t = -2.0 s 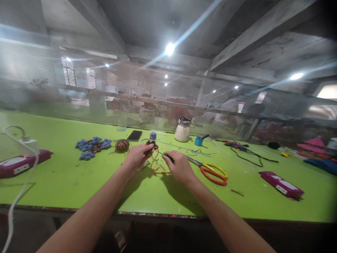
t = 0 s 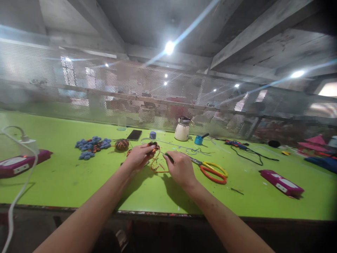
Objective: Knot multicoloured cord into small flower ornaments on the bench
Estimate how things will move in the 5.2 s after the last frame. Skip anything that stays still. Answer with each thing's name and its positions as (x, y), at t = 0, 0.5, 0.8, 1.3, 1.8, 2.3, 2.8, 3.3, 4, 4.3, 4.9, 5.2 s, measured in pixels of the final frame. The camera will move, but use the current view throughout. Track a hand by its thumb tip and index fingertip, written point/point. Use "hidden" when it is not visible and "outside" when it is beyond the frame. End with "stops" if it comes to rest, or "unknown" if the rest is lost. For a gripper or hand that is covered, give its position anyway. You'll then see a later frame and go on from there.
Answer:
multicoloured cord flower with loose tails: (153, 146) (152, 146) (154, 146) (155, 146) (158, 148) (159, 148) (159, 150) (158, 151) (153, 145) stops
green-handled crochet hook: (168, 157) (169, 158) (169, 158) (170, 156) (171, 157) (170, 158) (172, 157) (175, 157) (177, 154) (178, 155) stops
left hand: (156, 148)/(157, 146) (154, 147)/(155, 145) (155, 147)/(157, 146) (156, 148)/(159, 146) (161, 151)/(162, 149) (163, 148)/(163, 147) (161, 151)/(162, 149) (160, 152)/(161, 148) (156, 148)/(159, 143) stops
right hand: (165, 156)/(165, 159) (166, 156)/(165, 160) (166, 156)/(166, 160) (165, 155)/(163, 159) (165, 156)/(162, 157) (164, 157)/(164, 161) (164, 156)/(163, 160) (167, 157)/(168, 160) (173, 154)/(171, 155) stops

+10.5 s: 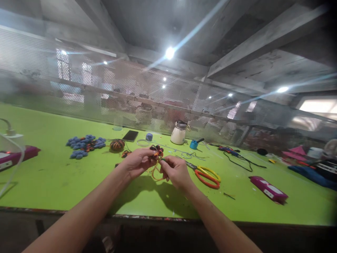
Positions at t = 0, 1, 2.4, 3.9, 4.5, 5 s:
green-handled crochet hook: (167, 162) (165, 164) (154, 169) (158, 169) stops
left hand: (157, 155)/(158, 151) (150, 155)/(154, 150) (152, 153)/(155, 149) (162, 155)/(162, 152) stops
right hand: (159, 161)/(161, 169) (158, 163)/(158, 170) (174, 152)/(168, 159) (149, 134)/(155, 142) (178, 140)/(176, 147) (143, 199)/(139, 216)

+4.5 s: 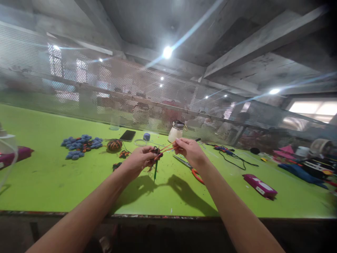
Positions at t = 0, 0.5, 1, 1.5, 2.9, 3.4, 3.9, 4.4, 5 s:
multicoloured cord flower with loose tails: (156, 153) (155, 154) (154, 151) (154, 150) (156, 154) (159, 155) (158, 157) (154, 162) (159, 165)
green-handled crochet hook: (156, 168) (157, 169) (158, 168) (165, 158) (168, 159) (171, 161) (170, 163) (166, 167) (167, 169)
left hand: (160, 156)/(160, 153) (159, 155)/(158, 153) (157, 153)/(158, 150) (155, 153)/(155, 149) (142, 139)/(142, 136) (159, 153)/(157, 156) (161, 154)/(159, 158) unknown
right hand: (176, 140)/(174, 147) (142, 198)/(139, 215) (165, 160)/(162, 160) (160, 159)/(157, 153) (166, 160)/(161, 154) (166, 162)/(161, 155) (167, 163)/(161, 154) (164, 167)/(157, 159) (164, 165)/(159, 160)

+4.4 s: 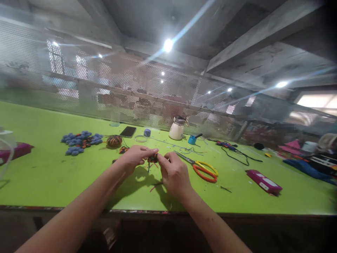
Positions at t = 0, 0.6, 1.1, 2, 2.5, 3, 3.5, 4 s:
multicoloured cord flower with loose tails: (153, 158) (158, 160) (157, 159) (155, 159) (157, 157) (155, 160) (156, 166) (159, 181)
green-handled crochet hook: (165, 163) (166, 165) (164, 161) (167, 161) (170, 159) (173, 162) (181, 165) (178, 173)
right hand: (163, 163)/(156, 154) (163, 161)/(159, 156) (159, 159)/(156, 155) (160, 165)/(156, 160) (165, 165)/(161, 158) (168, 166)/(163, 161) (176, 167)/(168, 165) (186, 171)/(186, 181)

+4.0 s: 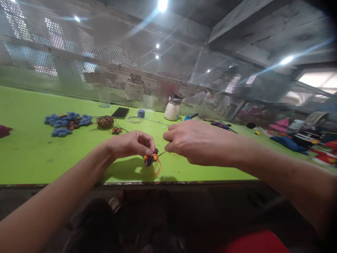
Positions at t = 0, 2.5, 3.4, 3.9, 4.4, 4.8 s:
multicoloured cord flower with loose tails: (151, 157) (150, 133) (153, 131) (152, 131) stops
green-handled crochet hook: (170, 149) (159, 129) (164, 127) (165, 126) (162, 130) (163, 129)
left hand: (153, 155)/(154, 153) (146, 123)/(140, 131) (153, 132)/(153, 134) (154, 129)/(155, 129) (152, 128)/(153, 128) (150, 122)/(154, 128)
right hand: (178, 147)/(177, 156) (153, 131)/(156, 136) (157, 128)/(160, 132) (158, 128)/(155, 129) (153, 134)/(157, 138) (155, 133)/(157, 141)

